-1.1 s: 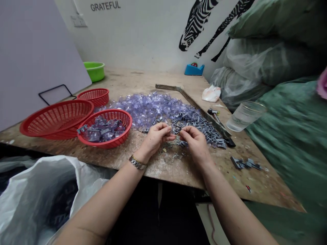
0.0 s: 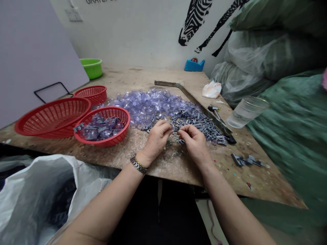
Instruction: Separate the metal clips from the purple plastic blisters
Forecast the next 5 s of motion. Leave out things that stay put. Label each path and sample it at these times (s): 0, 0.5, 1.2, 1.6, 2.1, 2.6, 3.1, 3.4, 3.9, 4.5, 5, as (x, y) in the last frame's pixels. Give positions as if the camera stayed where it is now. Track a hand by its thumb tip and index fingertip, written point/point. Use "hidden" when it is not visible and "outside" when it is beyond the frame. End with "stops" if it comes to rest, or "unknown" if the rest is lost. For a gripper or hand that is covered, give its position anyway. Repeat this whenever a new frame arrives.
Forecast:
purple plastic piece with gray clip: (176, 131) (177, 130) (176, 129) (175, 130) (176, 130) (176, 131) (178, 130) (179, 131) (178, 130) (179, 130) (158, 115)
left hand: (173, 131)/(172, 135) (173, 131)/(174, 136) (173, 131)/(175, 133) (174, 133)/(173, 134) (173, 132)/(174, 136) (173, 133)/(175, 136) (173, 133)/(173, 140) (175, 134)/(174, 142) (175, 134)/(175, 138) (179, 135)/(177, 140) (161, 117)/(159, 121)
right hand: (179, 131)/(180, 134) (179, 132)/(180, 136) (179, 132)/(179, 135) (179, 133)/(177, 136) (176, 133)/(176, 130) (175, 134)/(176, 131) (178, 134)/(180, 136) (179, 134)/(181, 137) (177, 133)/(179, 131) (179, 133)/(181, 133) (183, 130)/(184, 126)

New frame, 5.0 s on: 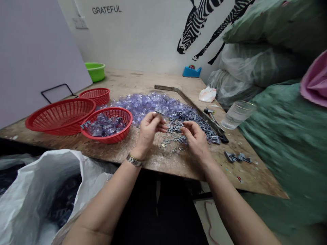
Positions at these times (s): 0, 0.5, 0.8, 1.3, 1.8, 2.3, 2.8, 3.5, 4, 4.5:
purple plastic piece with gray clip: hidden hidden hidden (180, 128) (177, 123) (174, 126) (173, 128) stops
left hand: (161, 116)/(159, 120) (130, 106)/(132, 106) (164, 127)/(168, 122) (162, 124)/(164, 126) (168, 122)/(166, 127) (172, 127)/(169, 129) (172, 126)/(168, 129) stops
right hand: (181, 128)/(181, 125) (179, 129)/(177, 130) (177, 129)/(179, 129) (180, 128)/(180, 127) (177, 123)/(179, 123) (175, 127)/(176, 124) (175, 127)/(177, 130) stops

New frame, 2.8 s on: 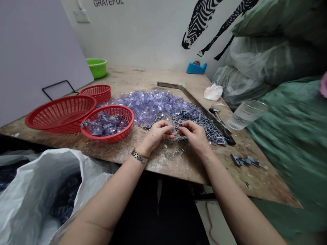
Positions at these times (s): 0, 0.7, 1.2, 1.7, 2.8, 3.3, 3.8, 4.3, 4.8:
left hand: (175, 126)/(171, 129) (174, 127)/(171, 129) (174, 125)/(170, 128) (174, 125)/(169, 128) (173, 128)/(171, 134) (175, 128)/(171, 133) (178, 127)/(174, 133) (175, 129)/(173, 135) (179, 129)/(175, 135)
right hand: (179, 128)/(181, 130) (178, 128)/(180, 130) (178, 128)/(181, 130) (177, 129)/(179, 131) (177, 132)/(180, 136) (176, 132)/(173, 130) (177, 131)/(175, 130) (176, 132)/(173, 129) (177, 132)/(175, 132)

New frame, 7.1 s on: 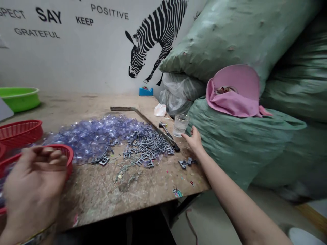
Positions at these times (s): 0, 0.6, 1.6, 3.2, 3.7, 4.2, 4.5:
clear glass with gold rim: (180, 126) (181, 125) (214, 152) hidden hidden hidden (196, 128)
right hand: (180, 133)/(190, 125) (175, 128)/(183, 123) (193, 164)/(213, 135) unknown

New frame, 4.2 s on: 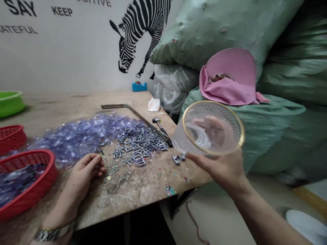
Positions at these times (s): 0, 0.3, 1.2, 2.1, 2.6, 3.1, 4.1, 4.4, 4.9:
clear glass with gold rim: hidden (188, 121) (175, 119) (172, 120) stops
purple plastic piece with gray clip: hidden hidden hidden hidden hidden (143, 145) (122, 147) stops
left hand: (105, 157)/(101, 160) (106, 157)/(102, 161) (108, 156)/(105, 161) (109, 157)/(108, 160) (120, 153)/(122, 154) (124, 153)/(126, 155) (123, 150)/(122, 153) (123, 151)/(121, 153) (120, 148)/(119, 151)

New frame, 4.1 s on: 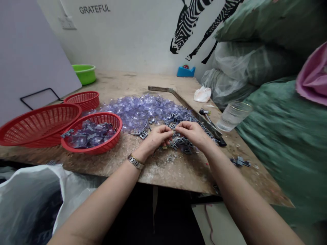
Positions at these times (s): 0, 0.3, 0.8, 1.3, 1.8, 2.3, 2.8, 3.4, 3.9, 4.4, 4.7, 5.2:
gray rectangular clip: (143, 135) (143, 135) (143, 135) (148, 135) (152, 134) (159, 140) (159, 140) hidden hidden hidden hidden hidden
left hand: (175, 133)/(172, 135) (174, 134)/(172, 135) (172, 131)/(170, 133) (145, 126)/(146, 125) (151, 133)/(154, 134) (144, 127)/(148, 125) (154, 134)/(158, 135) (168, 127)/(166, 131) (177, 129)/(171, 130) (174, 129)/(169, 131) stops

